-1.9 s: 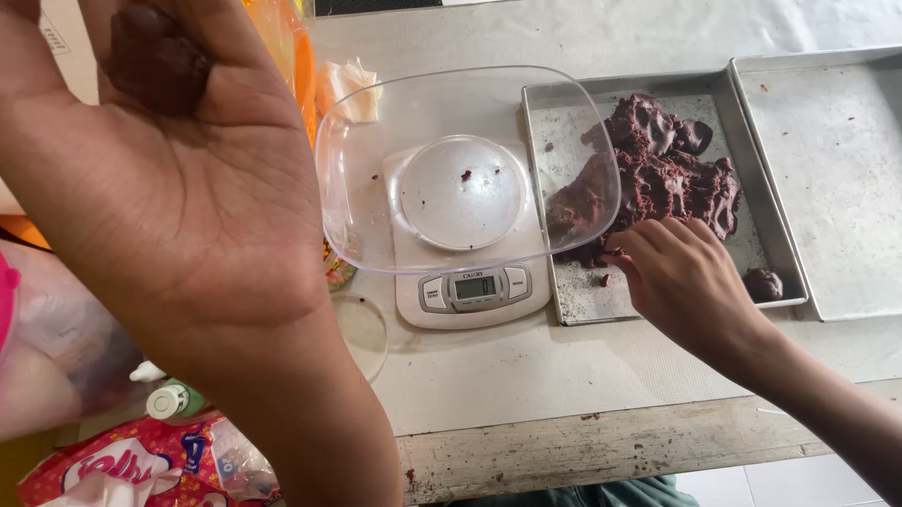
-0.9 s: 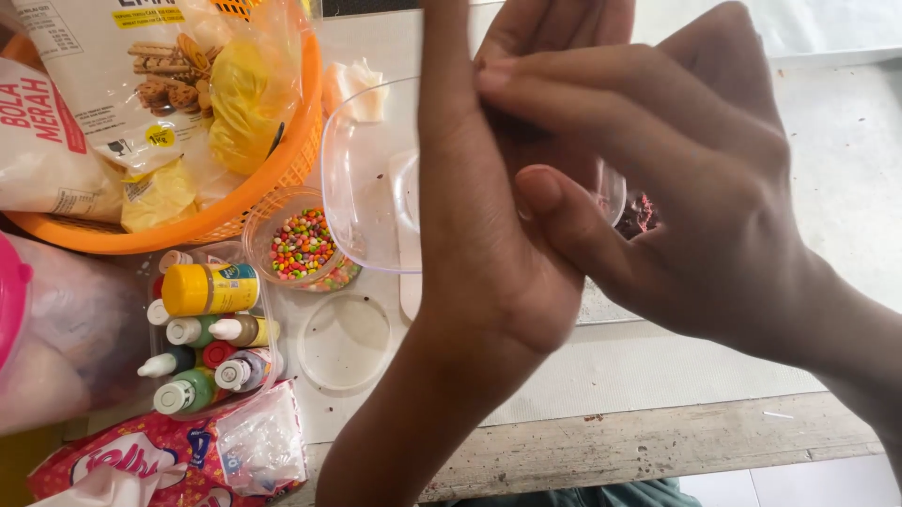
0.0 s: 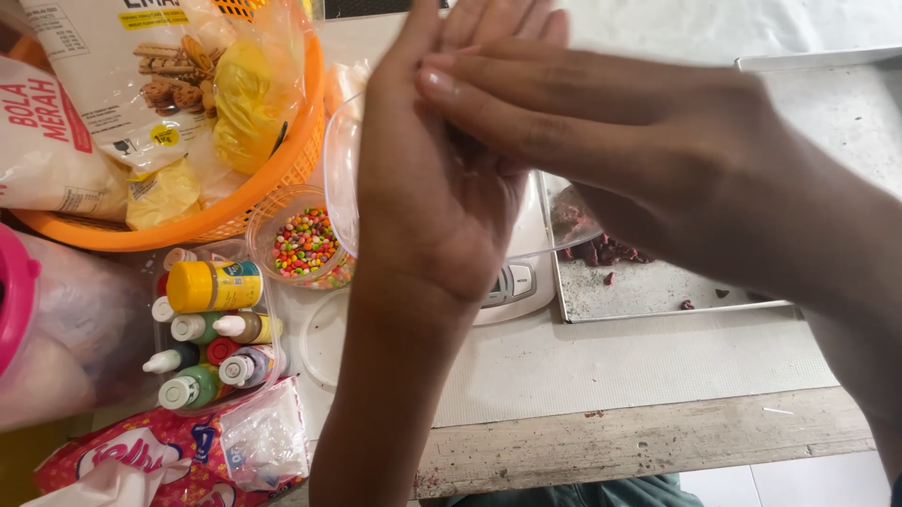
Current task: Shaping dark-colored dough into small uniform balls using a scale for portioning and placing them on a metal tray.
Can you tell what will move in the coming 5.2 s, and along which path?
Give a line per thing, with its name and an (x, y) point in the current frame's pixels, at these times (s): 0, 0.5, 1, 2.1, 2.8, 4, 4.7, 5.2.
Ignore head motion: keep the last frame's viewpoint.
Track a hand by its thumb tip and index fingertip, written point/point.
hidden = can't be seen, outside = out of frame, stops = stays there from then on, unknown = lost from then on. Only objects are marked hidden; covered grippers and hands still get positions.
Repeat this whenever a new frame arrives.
dark dough ball: (509, 106) (513, 125) hidden hidden hidden (475, 362) (465, 322) (460, 316)
left hand: (429, 1)/outside (409, 2)/outside (530, 163)/(564, 109) (446, 175)/(527, 129) (462, 220)/(513, 193) (445, 301)/(481, 254) (427, 268)/(454, 222) (423, 259)/(448, 215)
right hand: (560, 132)/(448, 87) (548, 87)/(493, 44) (497, 239)/(405, 28) (535, 405)/(429, 226) (504, 337)/(443, 125) (621, 233)/(616, 195) (622, 230)/(633, 196) (632, 230)/(641, 196)

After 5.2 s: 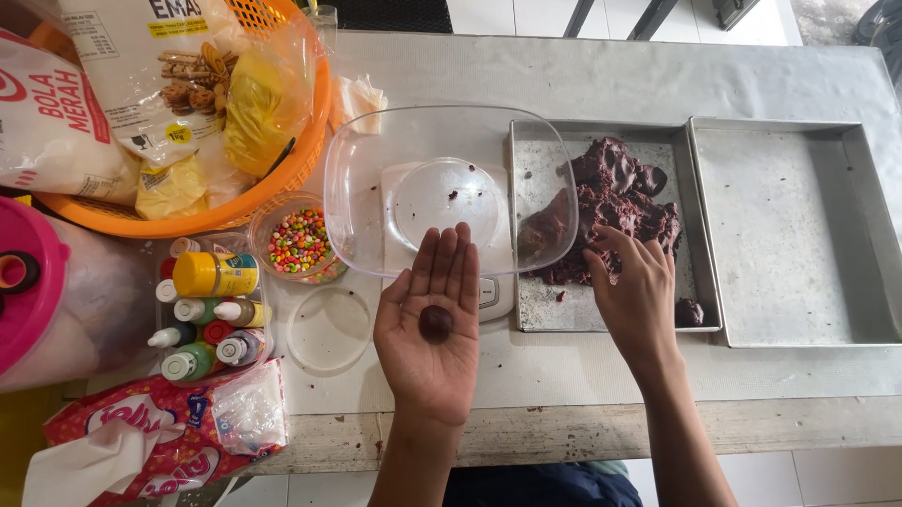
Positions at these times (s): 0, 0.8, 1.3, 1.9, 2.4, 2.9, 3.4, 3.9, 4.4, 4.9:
dark dough ball: (435, 323) (456, 328) (448, 309) (438, 288) (434, 275) (430, 274) (401, 283) (403, 279) (424, 257) (422, 251)
left hand: (409, 273)/(433, 236) (411, 268)/(447, 242) (470, 257)/(486, 247) (443, 240)/(420, 199) (379, 216)/(410, 185) (384, 212)/(415, 181) (354, 225)/(375, 189) (359, 227)/(379, 193) (394, 205)/(410, 173) (399, 199)/(409, 168)
right hand: (590, 257)/(599, 229) (577, 317)/(581, 301) (486, 328)/(477, 294) (615, 246)/(617, 219) (559, 274)/(572, 255) (560, 280)/(571, 267) (565, 283)/(569, 280) (570, 289)/(576, 278) (571, 296)/(578, 278) (553, 304)/(567, 290)

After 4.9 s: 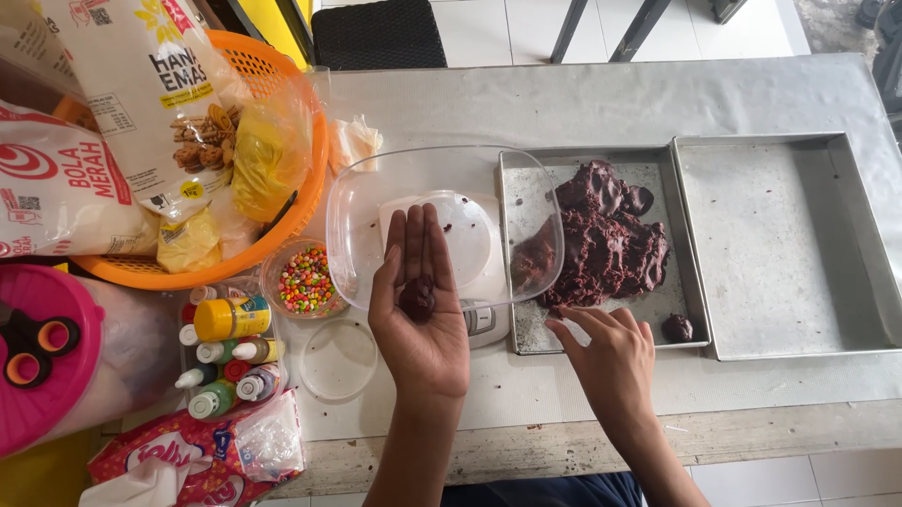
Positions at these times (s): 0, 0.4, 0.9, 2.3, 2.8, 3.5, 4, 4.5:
dark dough ball: (417, 297) (409, 303) (386, 309) (383, 321) (445, 310) hidden hidden hidden
left hand: (393, 253)/(402, 219) (386, 261)/(385, 222) (364, 270)/(358, 229) (366, 281)/(357, 242) (423, 260)/(450, 233) (435, 246)/(492, 204) (492, 256)/(546, 223) (514, 331)/(530, 268)
right hand: (548, 327)/(561, 312) (561, 321)/(562, 317) (551, 336)/(552, 324) (435, 384)/(443, 382) (452, 340)/(448, 283) (445, 314)/(452, 217) (452, 399)/(413, 286) (523, 314)/(501, 197)

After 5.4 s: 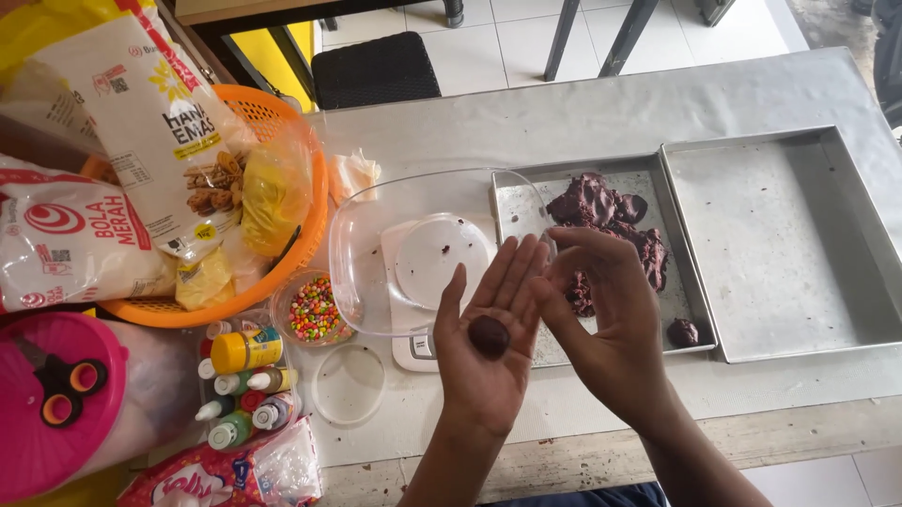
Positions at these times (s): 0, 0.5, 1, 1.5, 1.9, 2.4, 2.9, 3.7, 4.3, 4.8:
dark dough ball: (488, 335) (486, 332) (477, 314) (468, 298) (461, 284) (450, 273) (451, 274) (451, 274) (454, 274) (414, 328)
left hand: (465, 268)/(516, 240) (487, 275)/(504, 236) (469, 273)/(490, 241) (449, 284)/(496, 248) (352, 313)/(387, 258) (272, 361)/(291, 317) (276, 359)/(295, 324) (284, 362)/(296, 336) (294, 359)/(305, 342) (375, 312)/(387, 269)
right hand: (535, 290)/(552, 233) (519, 323)/(530, 279) (498, 348)/(490, 321) (469, 374)/(444, 300) (464, 313)/(450, 289) (449, 292)/(435, 260) (461, 281)/(450, 239) (460, 283)/(446, 246) (463, 291)/(446, 269) (434, 341)/(422, 310)

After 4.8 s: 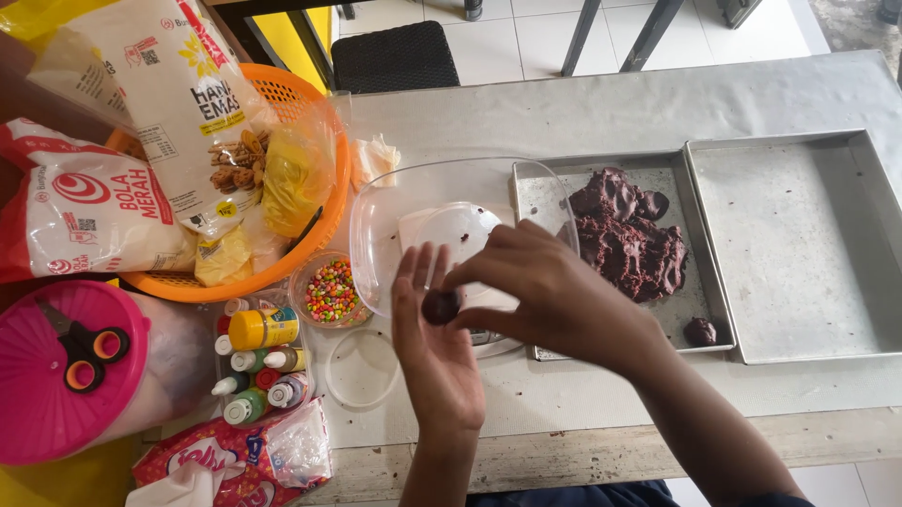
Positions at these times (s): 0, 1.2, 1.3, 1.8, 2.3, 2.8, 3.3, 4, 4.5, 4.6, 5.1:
dark dough ball: (440, 306) (448, 320) (438, 321) (448, 320) (464, 329) (471, 333) (451, 325) (451, 324) (474, 336) (478, 339) hidden
left hand: (400, 289)/(412, 249) (419, 279)/(440, 253) (405, 280)/(428, 253) (425, 278)/(439, 250) (454, 283)/(458, 249) (470, 288)/(466, 249) (450, 288)/(443, 249) (449, 285)/(442, 247) (488, 295)/(461, 248) (493, 300)/(473, 254) (522, 323)/(550, 286)
right hand: (458, 320)/(449, 288) (533, 256)/(526, 241) (570, 230)/(567, 214) (628, 230)/(621, 217) (481, 347)/(473, 318) (482, 341)/(476, 321) (555, 286)/(544, 263) (641, 277)/(627, 267) (625, 273)/(626, 256) (630, 273)/(627, 255) (525, 363)/(502, 260)

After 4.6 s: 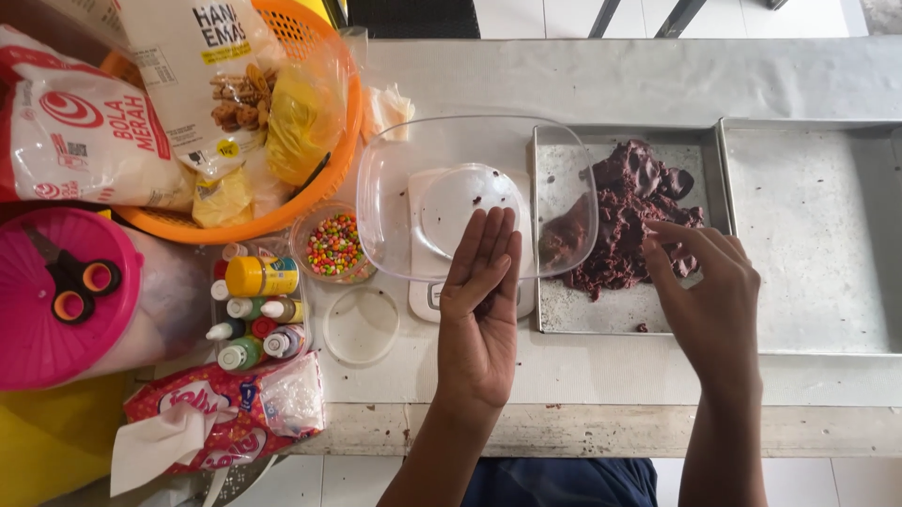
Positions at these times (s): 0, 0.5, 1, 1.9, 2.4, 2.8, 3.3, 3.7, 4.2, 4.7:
left hand: (503, 264)/(484, 215) (532, 289)/(563, 254) (559, 335)/(570, 261) (453, 280)/(496, 241) (507, 283)/(543, 264) (489, 286)/(549, 259) (519, 275)/(551, 263) (506, 344)/(532, 273) (505, 277)/(558, 243) (495, 283)/(536, 248)
right hand: (647, 249)/(645, 230) (536, 328)/(519, 219) (544, 425)/(487, 289) (428, 409)/(418, 259) (489, 446)/(447, 295) (482, 378)/(486, 232) (498, 409)/(471, 272) (477, 359)/(512, 232) (504, 416)/(488, 269) (521, 406)/(501, 260)

